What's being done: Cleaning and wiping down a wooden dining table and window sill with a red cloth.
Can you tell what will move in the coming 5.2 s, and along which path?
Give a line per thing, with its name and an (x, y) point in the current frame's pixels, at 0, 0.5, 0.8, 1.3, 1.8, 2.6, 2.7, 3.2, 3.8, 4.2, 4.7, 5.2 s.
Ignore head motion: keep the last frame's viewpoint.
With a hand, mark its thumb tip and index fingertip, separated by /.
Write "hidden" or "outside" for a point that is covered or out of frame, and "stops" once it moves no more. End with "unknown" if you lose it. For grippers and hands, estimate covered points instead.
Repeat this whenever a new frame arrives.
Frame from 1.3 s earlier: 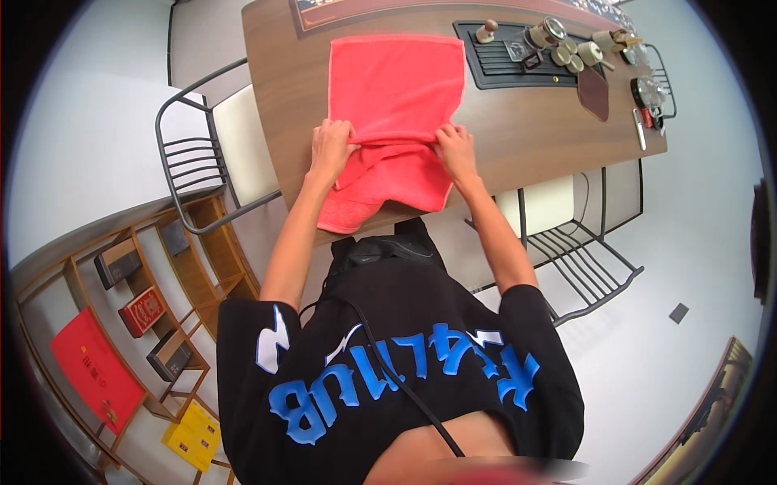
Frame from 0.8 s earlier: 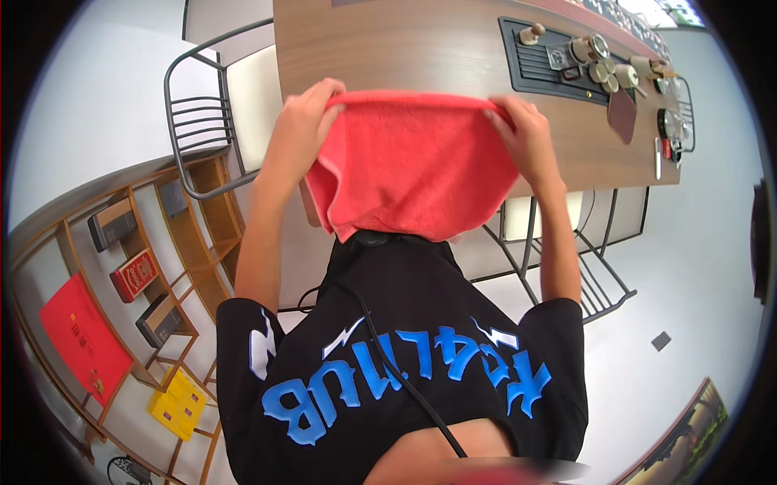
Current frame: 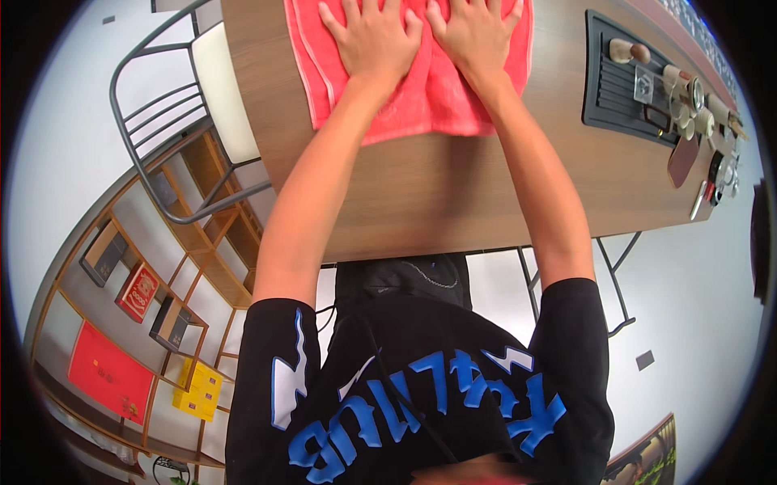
red cloth: (410, 61) (395, 170) (379, 170) (362, 178) (366, 171) (366, 106) (387, 179) (385, 111) (426, 191) (456, 161) (450, 84) (514, 180)
left hand: (407, 14)/outside (384, 182)/(382, 147) (364, 195)/(347, 161) (310, 173)/(301, 154) (358, 172)/(338, 139) (358, 108)/(343, 81) (371, 185)/(362, 158) (361, 120)/(357, 84) (402, 204)/(405, 169) (431, 173)/(446, 135) (431, 100)/(433, 59) (479, 194)/(501, 162)
right hand: (430, 2)/outside (408, 174)/(412, 142) (403, 176)/(404, 145) (407, 148)/(423, 132) (376, 170)/(377, 135) (380, 98)/(390, 70) (398, 174)/(404, 147) (404, 95)/(408, 60) (438, 190)/(450, 160) (473, 161)/(484, 130) (469, 81)/(478, 52) (521, 186)/(533, 163)

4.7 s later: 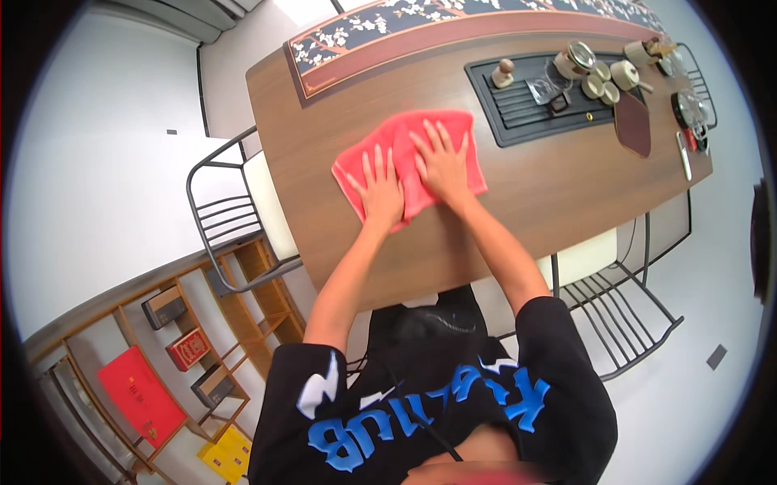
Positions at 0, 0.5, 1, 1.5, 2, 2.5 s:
red cloth: (409, 165) (486, 224) (481, 240) (512, 229) (552, 183) (508, 250)
left hand: (403, 182)/(393, 151) (463, 246)/(468, 211) (460, 253)/(462, 222) (497, 252)/(495, 219) (538, 202)/(537, 170) (489, 245)/(506, 229)
right hand: (420, 158)/(417, 134) (496, 227)/(494, 202) (494, 237)/(498, 214) (526, 232)/(523, 211) (562, 174)/(568, 157) (530, 246)/(534, 236)

